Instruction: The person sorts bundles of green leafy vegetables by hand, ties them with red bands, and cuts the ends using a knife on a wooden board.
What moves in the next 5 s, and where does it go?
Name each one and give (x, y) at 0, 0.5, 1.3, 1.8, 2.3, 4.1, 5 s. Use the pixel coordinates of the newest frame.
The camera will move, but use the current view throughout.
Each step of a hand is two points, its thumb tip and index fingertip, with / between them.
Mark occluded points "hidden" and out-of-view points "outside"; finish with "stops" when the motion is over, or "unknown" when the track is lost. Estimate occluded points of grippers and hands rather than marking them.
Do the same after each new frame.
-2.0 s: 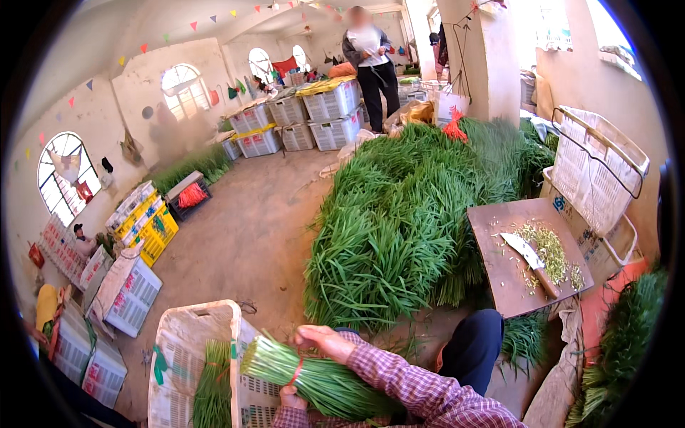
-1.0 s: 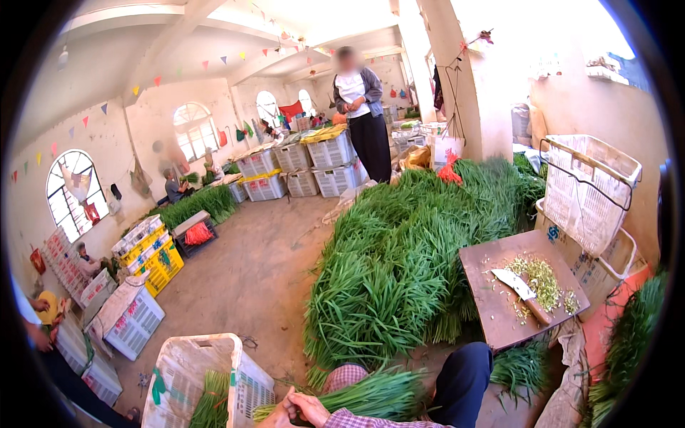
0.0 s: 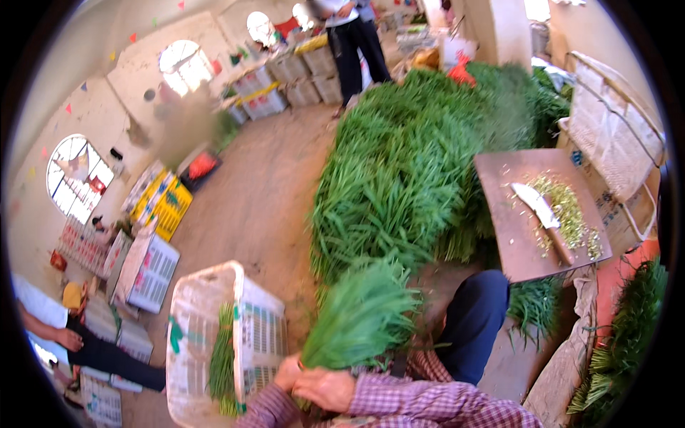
bundle of garlic chives with red band: (351, 326) (293, 296) (331, 285) (314, 284) (298, 291) (309, 291) (297, 288)
left hand: (318, 367)/(317, 357) (283, 343)/(305, 331) (295, 326)/(306, 311) (299, 319)/(314, 301) (292, 333)/(291, 304) (272, 311)/(262, 286) (246, 300)/(253, 274)
right hand: (304, 403)/(299, 397) (332, 362)/(332, 350) (344, 310)/(325, 306) (320, 322)/(315, 304) (409, 229)/(405, 221) (446, 189)/(445, 184) (378, 265)/(378, 258)

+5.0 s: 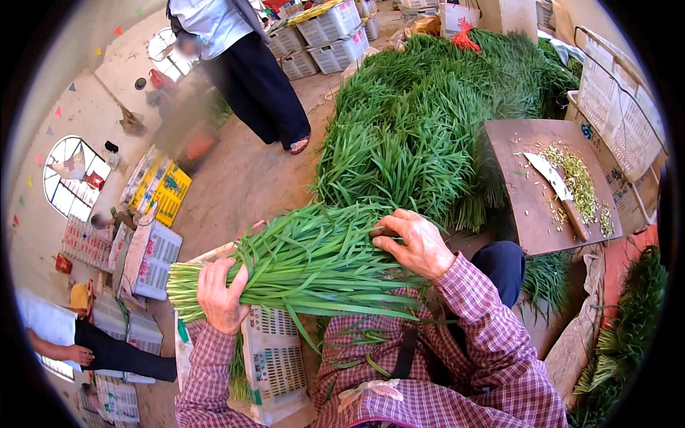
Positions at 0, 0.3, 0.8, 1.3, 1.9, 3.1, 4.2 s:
bundle of garlic chives with red band: (294, 273) (292, 273) (292, 268) (282, 242) (348, 214) (243, 258) (268, 298)
left hand: (242, 291)/(246, 262) (241, 292)/(245, 263) (248, 286)/(239, 263) (256, 246)/(274, 223) (266, 228)/(228, 142) (247, 241)/(226, 209) (280, 284)/(262, 251)
right hand: (379, 241)/(379, 234) (368, 246)/(368, 233) (364, 235)/(366, 230) (300, 256)/(314, 160) (364, 231)/(368, 180) (223, 189)/(227, 175) (264, 210)/(270, 198)

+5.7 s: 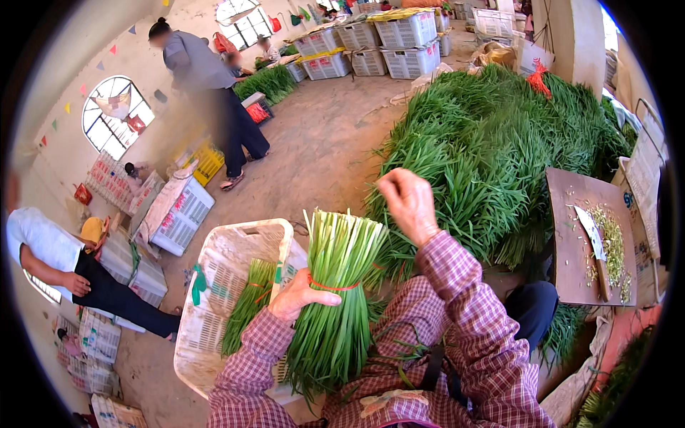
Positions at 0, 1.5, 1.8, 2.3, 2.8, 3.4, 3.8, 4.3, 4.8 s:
bundle of garlic chives with red band: (334, 310) (314, 307) (308, 312) (278, 243) (308, 266) (303, 253) (312, 259) (318, 268) (315, 267)
left hand: (336, 300)/(344, 273) (309, 301)/(317, 265) (301, 297)/(309, 263) (246, 213)/(252, 197) (306, 294)/(301, 265) (311, 283)/(304, 269) (311, 290)/(302, 278) (325, 296)/(317, 283) (328, 297)/(320, 284)
right hand: (381, 186)/(385, 187) (335, 223)/(344, 226) (452, 105)/(447, 113) (380, 244)/(373, 250) (327, 254)/(311, 252) (323, 281)/(323, 270) (341, 281)/(340, 282) (320, 282)/(325, 278) (316, 290)/(322, 286)

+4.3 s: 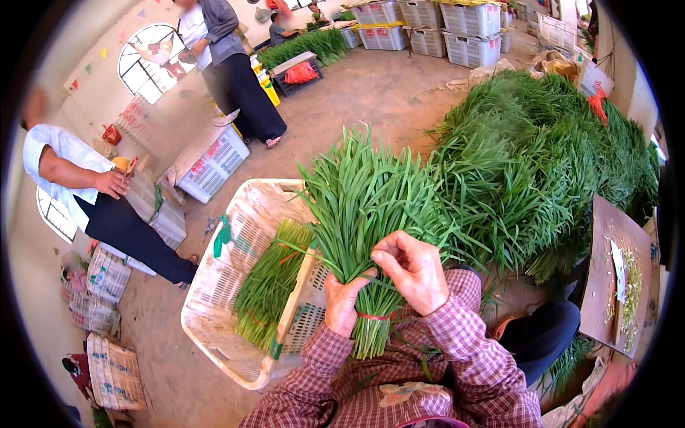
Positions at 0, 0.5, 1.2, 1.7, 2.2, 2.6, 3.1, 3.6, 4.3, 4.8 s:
bundle of garlic chives with red band: (369, 241) (368, 240) (362, 243) (372, 240) (369, 261) (381, 275) (386, 257) (363, 267) (355, 277) (351, 276)
left hand: (371, 273)/(364, 256) (373, 274)/(367, 258) (362, 264)/(353, 249) (356, 254)/(355, 241) (348, 242)/(352, 233) (350, 233)/(366, 231) (327, 291)/(293, 234) (368, 294)/(363, 248) (367, 285)/(341, 242) (359, 288)/(333, 246)
right hand: (376, 258)/(382, 255) (367, 265)/(374, 262) (385, 257)/(383, 250) (371, 261)/(367, 248) (427, 261)/(421, 228) (390, 302)/(358, 268) (380, 248)/(394, 211) (355, 244)/(358, 218) (349, 209)/(345, 191) (414, 171)/(413, 159)

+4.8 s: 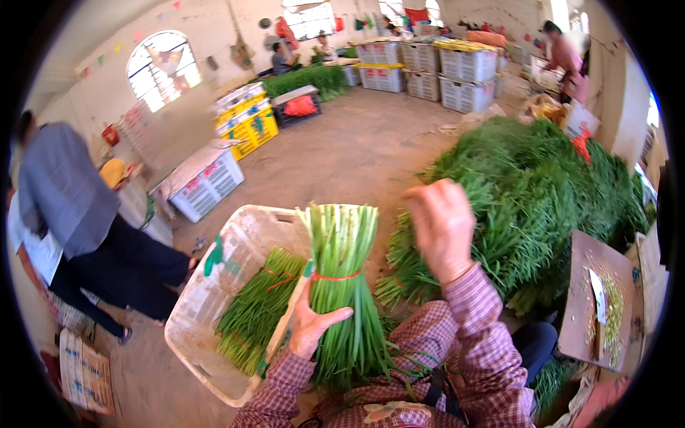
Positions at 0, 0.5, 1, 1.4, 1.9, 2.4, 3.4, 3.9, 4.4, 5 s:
bundle of garlic chives with red band: (342, 302) (332, 308) (208, 260) (141, 244) (211, 278) (216, 247) (250, 293) (251, 285) (251, 297) (252, 288)
bundle of garlic chives with red band: hidden hidden hidden hidden hidden hidden hidden (414, 215) (414, 215) (434, 232)
left hand: (351, 312)/(327, 274) (330, 321)/(318, 289) (202, 273)/(184, 233) (145, 250)/(130, 224) (221, 282)/(208, 261) (244, 266)/(230, 249) (282, 274)/(282, 281) (263, 276)/(257, 271) (265, 286)/(256, 281) (250, 276)/(239, 266)
right hand: (406, 208)/(407, 199) (324, 331)/(351, 269) (279, 308)/(258, 253) (396, 254)/(390, 233) (302, 253)/(284, 220) (232, 242)/(207, 235) (268, 271)/(249, 266) (268, 276)/(260, 269) (371, 223)/(366, 212) (416, 246)/(415, 224)

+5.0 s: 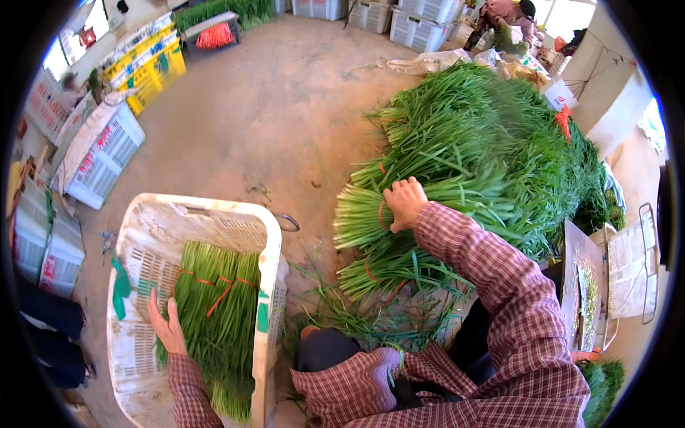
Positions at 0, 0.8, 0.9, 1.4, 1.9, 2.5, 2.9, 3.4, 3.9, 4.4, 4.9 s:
bundle of garlic chives with red band: (423, 211) (591, 231) (595, 247) (560, 274) (554, 267) (552, 269) (551, 267) (570, 281) (577, 291) (526, 330) (438, 314)
knife with wooden handle: (582, 305) (582, 305) (582, 305) (588, 324) (596, 317) (587, 313) (574, 290) (587, 302) (585, 309) stops
left hand: (172, 303)/(154, 289) (602, 245)/(613, 190) (597, 264)/(613, 221) (560, 292)/(575, 254) (554, 297)/(572, 267) (554, 297)/(570, 275) (551, 299)/(564, 279) (583, 271)/(587, 246) (593, 304)/(583, 210) (526, 303)/(513, 251) (468, 289)/(440, 233)
right hand: (395, 227)/(391, 195) (574, 297)/(585, 292) (568, 312)/(578, 309) (580, 331)/(573, 332) (576, 342)/(580, 339) (570, 343)/(575, 340) (562, 314)/(564, 313) (577, 313)/(594, 306) (598, 264)/(596, 218) (577, 277)/(582, 270) unknown

